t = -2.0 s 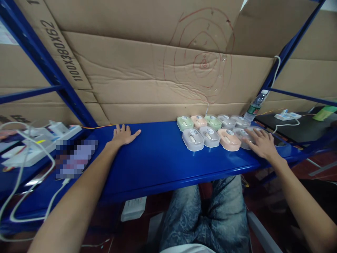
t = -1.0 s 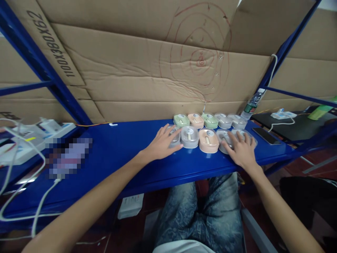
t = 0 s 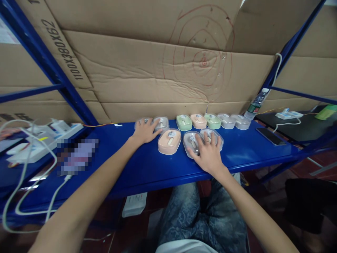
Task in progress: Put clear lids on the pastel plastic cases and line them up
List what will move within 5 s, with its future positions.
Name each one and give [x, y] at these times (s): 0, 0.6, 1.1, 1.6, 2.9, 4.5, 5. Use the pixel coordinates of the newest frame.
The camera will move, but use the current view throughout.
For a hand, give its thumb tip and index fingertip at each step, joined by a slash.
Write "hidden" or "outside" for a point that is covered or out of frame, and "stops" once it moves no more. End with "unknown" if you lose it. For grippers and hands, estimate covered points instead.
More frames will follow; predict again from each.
grey oval case with clear lid: [144, 125] [156, 123] stops
grey oval case with clear lid: [161, 124] [171, 123] stops
peach oval case with clear lid: [169, 141] [169, 141] [128, 138] [141, 125] stops
grey oval case with clear lid: [192, 143] [194, 144] [188, 146] [169, 147] [122, 126] stops
grey oval case with clear lid: [212, 140] [214, 140] [208, 142] [191, 143] [187, 141] [117, 145] [115, 145]
left hand: [162, 130]/[159, 120] [170, 127]/[172, 119] [139, 144]/[137, 133] [143, 127]/[144, 119] [125, 128]/[125, 123] [126, 152]/[129, 141] [125, 150]/[126, 140]
right hand: [190, 148]/[197, 135] [192, 148]/[200, 136] [185, 154]/[192, 139] [167, 158]/[174, 140] [174, 160]/[179, 140] unknown

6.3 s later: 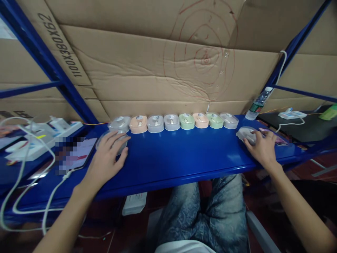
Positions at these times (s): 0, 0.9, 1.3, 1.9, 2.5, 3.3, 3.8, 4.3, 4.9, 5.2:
grey slotted case shell: [247, 136] [181, 150] [180, 147] [178, 147] [197, 130] [198, 139] [200, 139] stops
clear oval lid with sticker: [247, 133] [193, 138] [226, 136] [229, 137] stops
cream oval tray: hidden [181, 150] [181, 147] [182, 148] [183, 149] [180, 145] [183, 143] stops
left hand: [128, 148]/[132, 139] [180, 160]/[179, 130] [178, 158]/[178, 133] [179, 159]/[179, 134] [178, 158]/[179, 134] [174, 144]/[186, 140] [184, 144]/[184, 138] [184, 147]/[186, 137] [185, 153]/[185, 136] [184, 153]/[184, 134]
right hand: [244, 138]/[251, 132] [196, 144]/[194, 132] [222, 140]/[229, 133] [179, 160]/[175, 140] [195, 133]/[195, 130] [199, 136]/[202, 136] [202, 137]/[204, 136] [226, 121]/[231, 117] [228, 124]/[236, 119] [211, 133]/[213, 123]

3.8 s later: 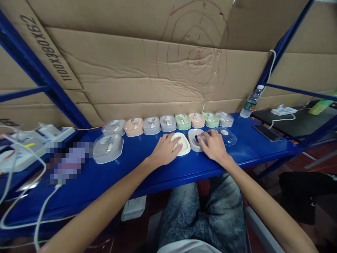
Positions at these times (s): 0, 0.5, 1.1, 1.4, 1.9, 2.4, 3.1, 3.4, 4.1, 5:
grey slotted case shell: [197, 139] [199, 140] [199, 140] [199, 140] [198, 139] [184, 149] [181, 147] [181, 148] stops
clear oval lid with sticker: [227, 136] [227, 136] [227, 136] [227, 136] [227, 136] [227, 136] [222, 133] [223, 135] [183, 147] [182, 147]
cream oval tray: [181, 144] [181, 145] [182, 144] [181, 144] [181, 150] [183, 151] [181, 147] [181, 148] hidden hidden
left hand: [181, 145]/[181, 139] [181, 148]/[183, 138] [182, 154]/[182, 137] [182, 154]/[180, 135] [179, 160]/[180, 136] [181, 162]/[177, 132] [181, 159]/[179, 137] [180, 159]/[179, 136] [181, 161]/[178, 133] [181, 160]/[180, 137]
right hand: [199, 137]/[201, 136] [222, 120]/[227, 116] [224, 123]/[232, 117] [207, 132]/[209, 123] [197, 145]/[199, 137] [188, 162]/[182, 141] [211, 137]/[213, 124] [219, 139]/[220, 132] [184, 159]/[178, 144] [185, 158]/[180, 144]

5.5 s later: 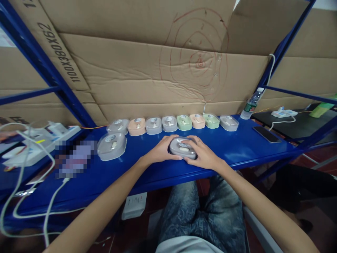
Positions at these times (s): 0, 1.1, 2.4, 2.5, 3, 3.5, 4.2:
grey slotted case shell: [183, 149] [183, 149] [251, 135] stops
clear oval lid with sticker: [183, 146] [183, 146] [251, 132] stops
grey slotted case shell: [229, 123] [229, 123] [227, 123] [228, 124] [210, 141] [183, 148] [183, 146]
clear oval lid with sticker: [229, 120] [229, 120] [227, 120] [228, 121] [210, 138] [183, 145] [206, 134]
right hand: [186, 159]/[182, 144] [186, 159]/[184, 143] [223, 126]/[229, 117] [221, 127]/[229, 118] [208, 149]/[212, 140] [185, 157]/[183, 142] [207, 141]/[209, 130]

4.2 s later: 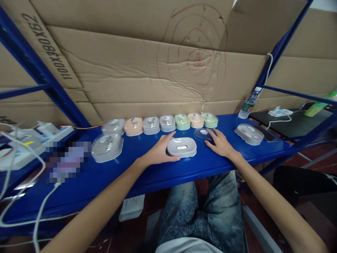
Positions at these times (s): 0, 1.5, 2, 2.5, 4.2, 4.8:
grey slotted case shell: [182, 147] [195, 132] [182, 149] stops
clear oval lid with sticker: [204, 134] [208, 135] [208, 135] [204, 134] [235, 34] [181, 146]
right hand: [206, 141]/[207, 130] [202, 130]/[195, 132] [183, 161]/[182, 138] [203, 141]/[202, 131] [221, 43]/outside [181, 157]/[179, 140]

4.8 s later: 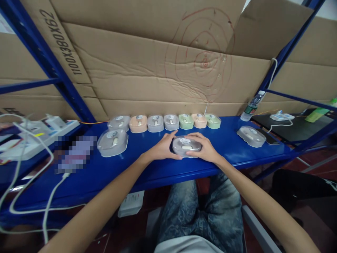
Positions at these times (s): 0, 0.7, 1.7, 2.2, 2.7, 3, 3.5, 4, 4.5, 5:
grey slotted case shell: [186, 148] [187, 148] [200, 146] [235, 142] [236, 139] [236, 138] [236, 137] [240, 137] stops
clear oval lid with sticker: [187, 144] [187, 145] [200, 143] [235, 139] [236, 136] [236, 135] [236, 134] [241, 134] stops
green oval case with clear lid: [213, 121] [213, 121] [213, 121] [213, 121] [213, 121] [213, 121] [213, 121] [213, 121] [215, 129] [187, 147]
left hand: [182, 160]/[179, 130] [182, 161]/[183, 134] [183, 161]/[184, 134] [183, 159]/[185, 138] [183, 158]/[185, 138] [184, 154]/[185, 138] [169, 134]/[168, 128] [165, 135]/[164, 127] [169, 136]/[168, 129] [183, 159]/[184, 136]
right hand: [186, 155]/[184, 139] [186, 157]/[185, 140] [198, 154]/[201, 138] [232, 145]/[245, 130] [239, 142]/[247, 133] [239, 142]/[245, 133] [236, 139]/[246, 133] [211, 127]/[216, 119] [212, 135]/[216, 128] [192, 158]/[189, 145]

